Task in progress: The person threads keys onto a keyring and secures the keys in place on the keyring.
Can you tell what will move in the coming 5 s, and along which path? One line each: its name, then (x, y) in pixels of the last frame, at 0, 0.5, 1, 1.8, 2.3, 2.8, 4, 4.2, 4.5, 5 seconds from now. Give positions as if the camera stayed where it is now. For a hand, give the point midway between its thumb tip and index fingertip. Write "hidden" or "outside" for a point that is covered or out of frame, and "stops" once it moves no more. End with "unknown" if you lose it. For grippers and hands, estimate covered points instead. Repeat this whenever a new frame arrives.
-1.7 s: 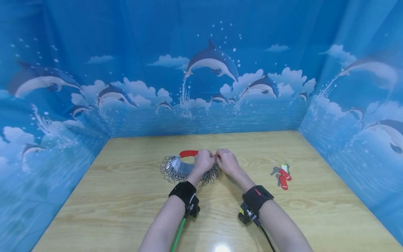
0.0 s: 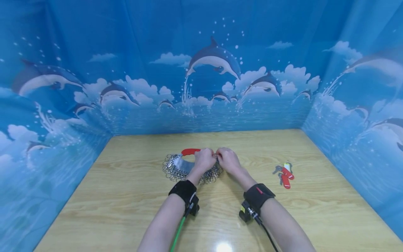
left hand: (211, 158) (211, 157) (212, 157) (214, 163) (216, 173) (216, 174) (210, 167) stops
right hand: (216, 155) (217, 155) (217, 155) (224, 153) (226, 155) (227, 156) (226, 157) (227, 156) (231, 155) (244, 151)

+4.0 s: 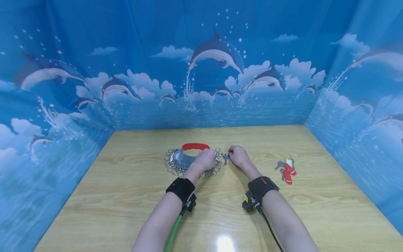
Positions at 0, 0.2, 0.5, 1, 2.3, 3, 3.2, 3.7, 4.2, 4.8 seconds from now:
key with yellow tag: (290, 162) (290, 162) (290, 162) (290, 162) hidden (295, 166) (296, 158) (302, 160) (303, 159) (302, 156)
right hand: (228, 153) (228, 152) (232, 151) (247, 147) (290, 161) (297, 157) (302, 155) (307, 151) stops

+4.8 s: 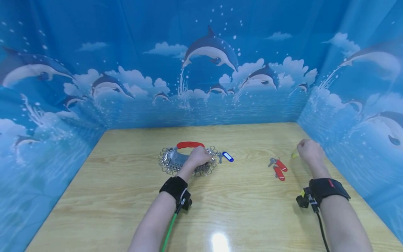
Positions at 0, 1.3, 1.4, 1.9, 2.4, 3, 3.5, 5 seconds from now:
key with yellow tag: (295, 153) (287, 150) (287, 150) (281, 149) (267, 147) (251, 148) (234, 149) (214, 156)
right hand: (301, 147) (293, 143) (293, 143) (284, 140) (270, 139) (252, 141) (234, 144) (212, 150)

